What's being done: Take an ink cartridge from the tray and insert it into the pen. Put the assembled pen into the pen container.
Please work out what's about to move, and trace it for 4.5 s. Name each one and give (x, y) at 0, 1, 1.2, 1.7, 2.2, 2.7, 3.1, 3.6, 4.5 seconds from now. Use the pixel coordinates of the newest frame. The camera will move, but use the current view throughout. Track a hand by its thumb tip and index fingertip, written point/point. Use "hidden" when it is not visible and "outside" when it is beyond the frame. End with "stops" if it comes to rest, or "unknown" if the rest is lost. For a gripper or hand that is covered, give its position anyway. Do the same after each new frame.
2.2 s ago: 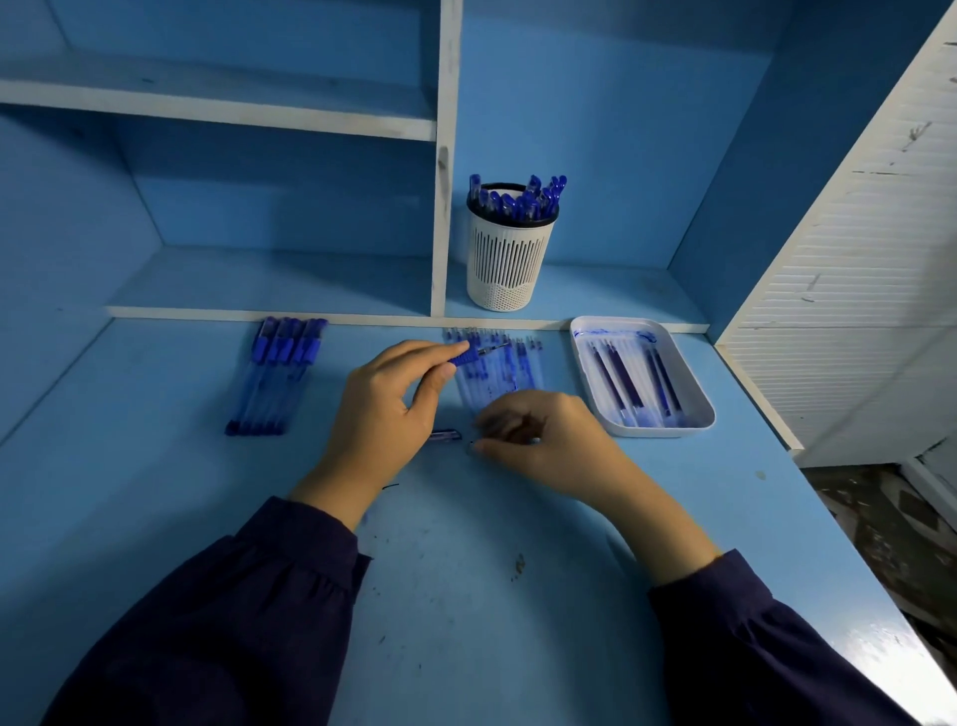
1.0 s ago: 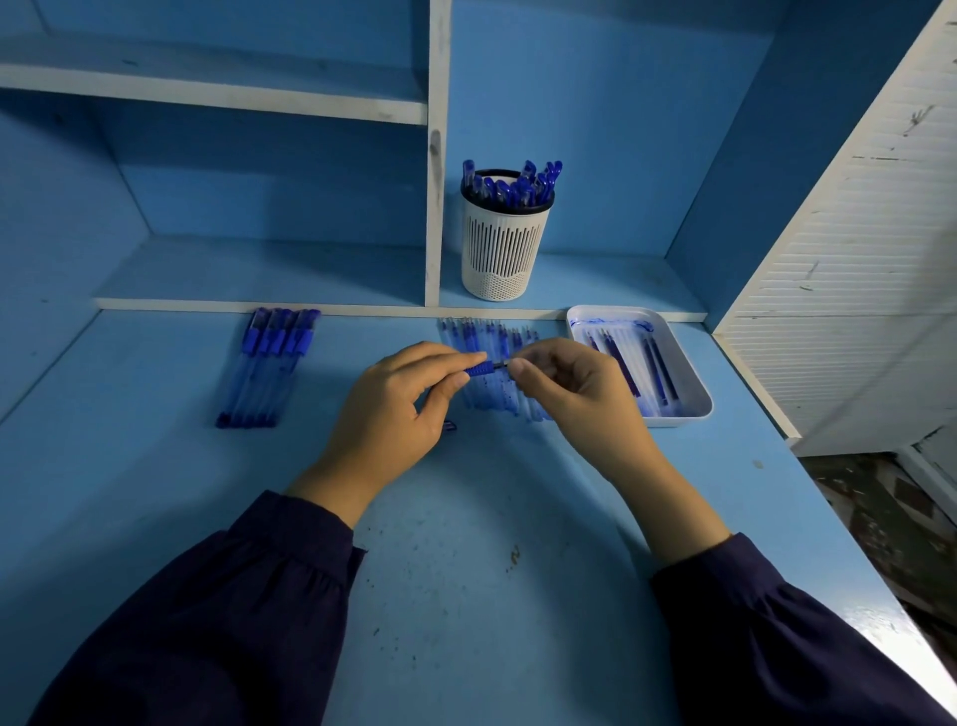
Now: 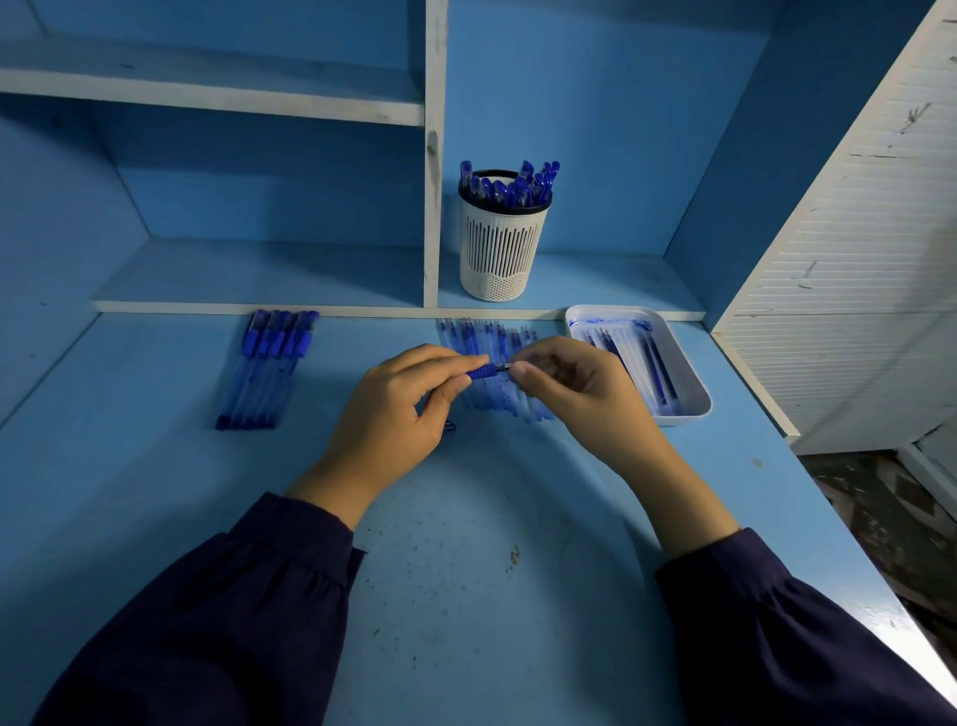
blue pen: (478, 371) (480, 374) (480, 374) (466, 372) (400, 375) (397, 395) (410, 410) (421, 425) (550, 235)
clear blue pen cap: (450, 427) (450, 427) (450, 427) (450, 427) (424, 430) (464, 391) (445, 413) (445, 428) (608, 220)
small metal pen tip: (507, 367) (513, 369) (514, 370) (498, 365) (432, 366) (430, 388) hidden hidden hidden
left hand: (463, 371)/(478, 352) (464, 372)/(479, 355) (463, 373)/(480, 354) (450, 371)/(465, 355) (381, 379)/(401, 358) (382, 399)/(398, 377) (383, 411)/(407, 393) (383, 420)/(419, 408) (412, 370)/(402, 340)
right hand: (517, 367)/(512, 368) (511, 381)/(510, 367) (512, 380)/(510, 363) (501, 373)/(498, 362) (445, 436)/(437, 412) (495, 380)/(473, 375) (453, 414)/(447, 401) (460, 428)/(457, 409) (604, 223)/(619, 212)

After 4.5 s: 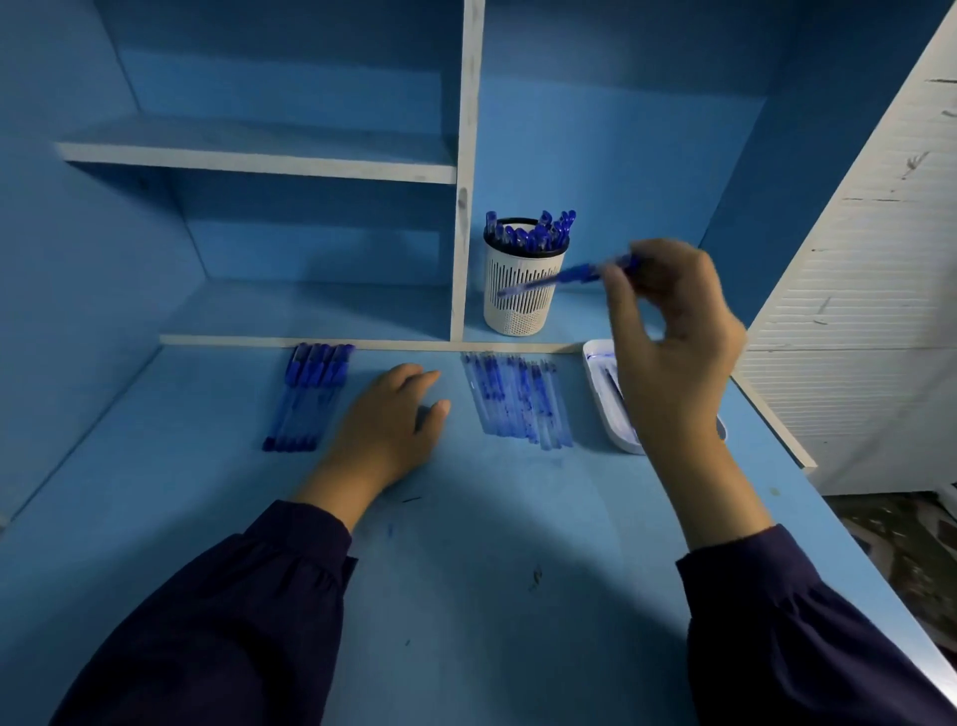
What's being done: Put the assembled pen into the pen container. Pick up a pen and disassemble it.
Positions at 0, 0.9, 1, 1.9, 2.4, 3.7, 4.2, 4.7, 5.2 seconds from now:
blue pen: (568, 277) (547, 236) hidden hidden hidden hidden hidden hidden hidden
blue pen: (332, 397) (332, 397) (332, 397) (332, 397) (353, 392) (388, 373) (445, 428) (440, 431) (421, 420)
clear blue pen cap: hidden hidden hidden (337, 354) (345, 358) (396, 337) (459, 412) (459, 406) (483, 369)
left hand: (440, 397)/(430, 370) (447, 393)/(436, 358) (445, 395)/(436, 364) (289, 397)/(289, 359) (288, 399)/(287, 359) (384, 381)/(380, 336) (444, 435)/(452, 411) (436, 440)/(447, 396) (424, 422)/(433, 386)
right hand: (616, 267)/(630, 257) (548, 215)/(542, 220) (548, 229)/(541, 227) (319, 402)/(332, 366) (341, 408)/(341, 385) (448, 401)/(445, 376) (467, 390)/(465, 386) (473, 387)/(462, 388) (502, 353)/(500, 347)

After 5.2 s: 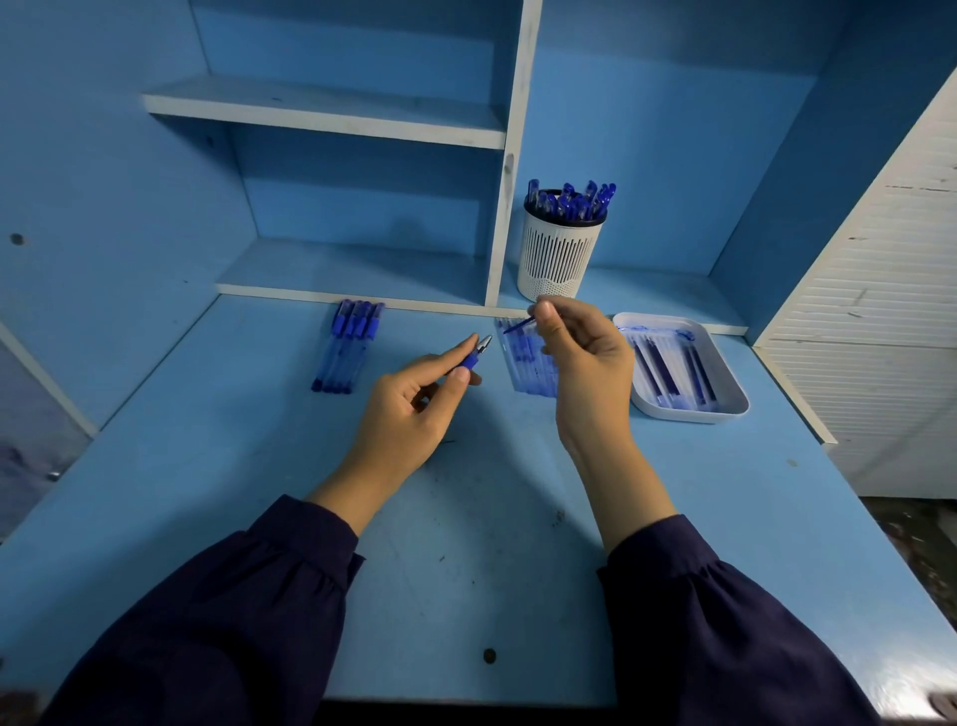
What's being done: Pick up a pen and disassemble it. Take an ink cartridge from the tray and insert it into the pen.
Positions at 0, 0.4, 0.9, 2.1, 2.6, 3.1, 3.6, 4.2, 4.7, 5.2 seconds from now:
blue pen: (462, 367) (431, 355) (448, 376) (459, 379) (461, 381) (460, 381) (456, 380) (459, 382) (458, 380) (457, 371)
clear blue pen cap: (522, 323) (478, 391) stops
small metal pen tip: (484, 343) (465, 334) (481, 367) (490, 372) (491, 372) (490, 374) (510, 396) (504, 413) stops
thin blue ink cartridge: hidden hidden hidden hidden hidden hidden (486, 371) (491, 373) (496, 367) (503, 346)
left hand: (464, 369)/(475, 337) (440, 359)/(441, 329) (451, 380)/(460, 356) (453, 383)/(462, 359) (453, 383)/(463, 361) (455, 384)/(464, 361) (452, 382)/(461, 359) (455, 385)/(464, 363) (454, 383)/(462, 360) (455, 375)/(460, 354)
right hand: (540, 310)/(539, 304) (491, 393)/(485, 383) (486, 353)/(483, 368) (492, 381)/(491, 369) (492, 380)/(490, 363) (494, 381)/(491, 370) (514, 397)/(512, 395) (514, 389)/(505, 374) (508, 372)/(502, 366) (530, 342)/(540, 321)

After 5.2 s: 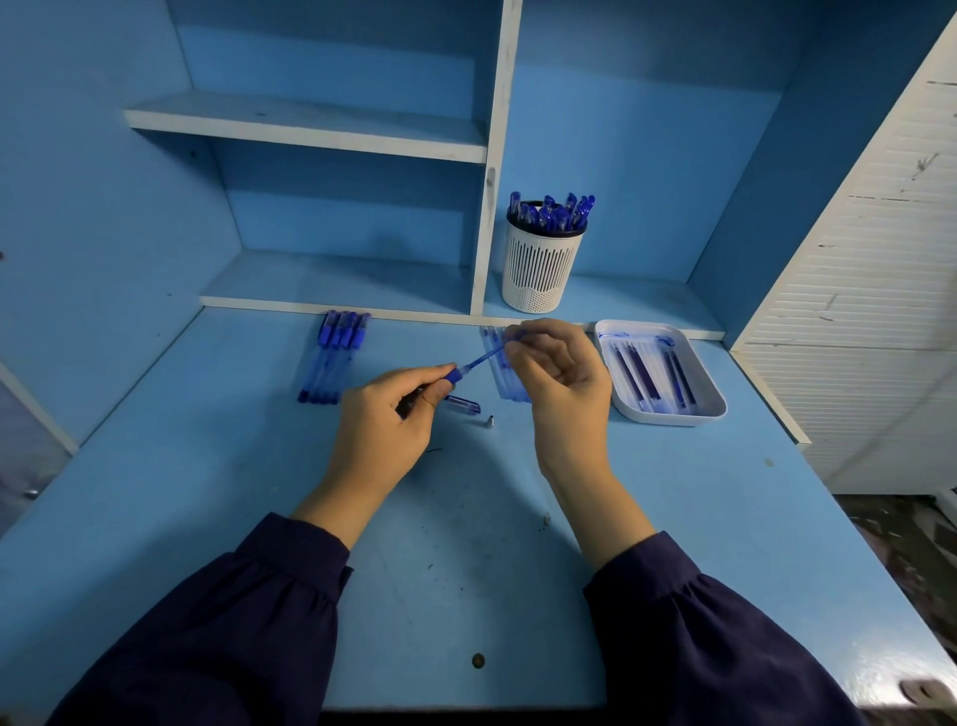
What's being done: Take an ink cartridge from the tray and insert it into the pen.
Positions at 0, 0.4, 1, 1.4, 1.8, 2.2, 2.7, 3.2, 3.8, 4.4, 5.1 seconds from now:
blue pen: (443, 380) (441, 379) (433, 336) (442, 336) (484, 343) (513, 344) stops
thin blue ink cartridge: (487, 355) (529, 313) (498, 327) (492, 360) hidden hidden hidden hidden hidden hidden hidden
thin blue ink cartridge: hidden hidden hidden hidden hidden hidden (648, 375) (645, 355) (580, 330) (579, 333) (550, 333)
left hand: (441, 384)/(445, 363) (441, 382)/(446, 361) (430, 340)/(438, 317) (439, 338)/(446, 317) (477, 345)/(487, 324) (505, 345)/(516, 325) (508, 352)/(519, 334) stops
right hand: (513, 351)/(522, 330) (555, 300)/(559, 278) (486, 336)/(478, 326) (486, 341)/(482, 331) (598, 325)/(587, 320) (661, 366)/(642, 361) (659, 371)/(640, 363) (647, 348)/(635, 329) (598, 325)/(609, 322) (601, 327)/(612, 322) (572, 332)/(580, 321)

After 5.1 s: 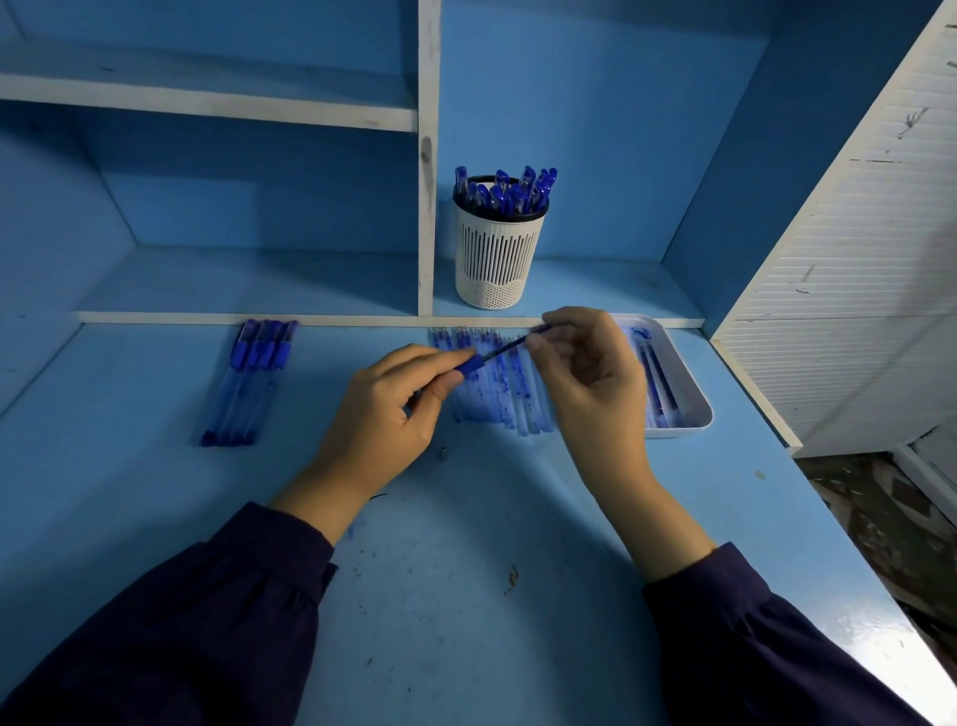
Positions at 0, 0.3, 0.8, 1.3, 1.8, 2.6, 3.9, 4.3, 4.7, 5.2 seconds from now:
blue pen: (464, 368) (464, 370) (447, 373) (429, 370) (441, 378) (450, 388) (452, 387) (452, 388) (444, 385) (391, 376)
small metal pen tip: (441, 452) (441, 452) (441, 452) (455, 413) (479, 369) (485, 382) (485, 384) (486, 384) (480, 379) (424, 364)
thin blue ink cartridge: (508, 346) (502, 352) (478, 362) (464, 356) hidden hidden hidden hidden hidden hidden
left hand: (454, 369)/(466, 346) (453, 370)/(465, 348) (437, 376)/(448, 350) (418, 372)/(430, 347) (427, 377)/(440, 355) (434, 387)/(454, 364) (432, 390)/(454, 364) (435, 393)/(454, 367) (427, 386)/(442, 364) (379, 378)/(391, 354)
right hand: (535, 343)/(543, 329) (526, 357)/(516, 344) (505, 385)/(494, 367) (465, 420)/(456, 414) (497, 377)/(489, 365) (488, 390)/(484, 371) (483, 391)/(482, 378) (487, 395)/(481, 386) (480, 388)/(478, 381) (426, 442)/(415, 419)

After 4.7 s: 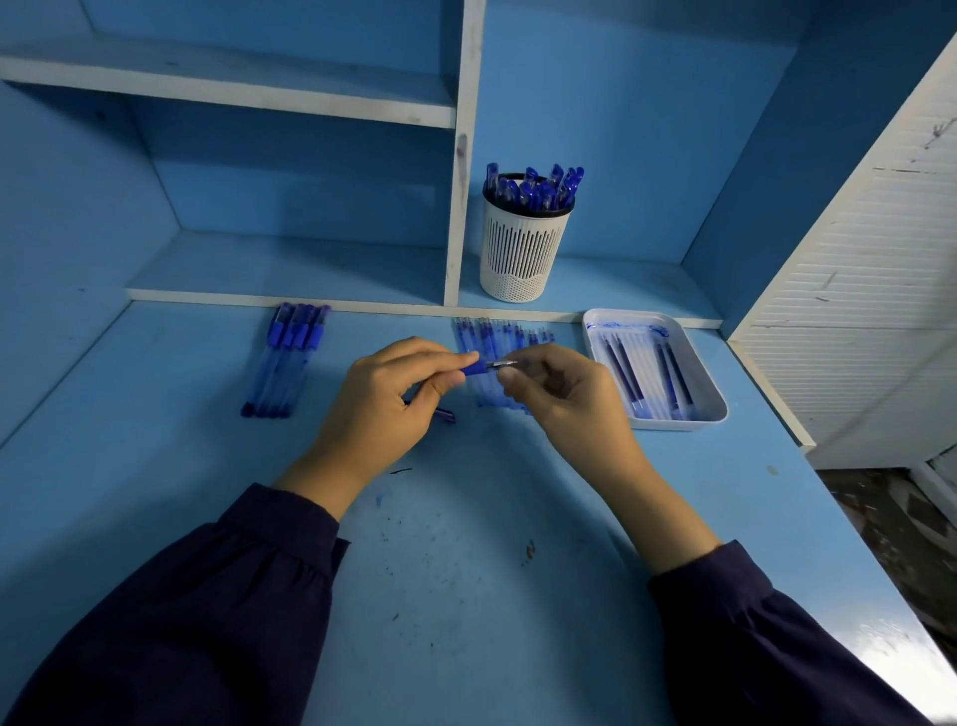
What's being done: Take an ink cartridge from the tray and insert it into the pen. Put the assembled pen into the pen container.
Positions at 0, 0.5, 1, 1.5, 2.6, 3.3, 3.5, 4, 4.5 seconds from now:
blue pen: (470, 368) (421, 358) (427, 368) (431, 372) (451, 369) (590, 233) (636, 116) (549, 192) hidden
clear blue pen cap: (446, 415) (433, 413) (487, 369) (486, 364) (482, 365) (647, 210) (696, 81) hidden hidden
small metal pen tip: (504, 364) (451, 348) (456, 361) (459, 366) hidden hidden hidden hidden hidden
left hand: (454, 369)/(469, 348) (409, 359)/(421, 337) (414, 371)/(428, 348) (418, 374)/(434, 352) (433, 372)/(448, 349) (431, 348)/(420, 313) (440, 344)/(427, 317) (439, 345)/(425, 320) (431, 354)/(423, 338)
right hand: (503, 373)/(502, 366) (449, 423)/(440, 400) (518, 366)/(498, 359) (519, 358)/(499, 351) (489, 370)/(483, 349) (635, 227)/(655, 205) (682, 107)/(698, 83) (569, 168)/(558, 170) (542, 233)/(536, 214)

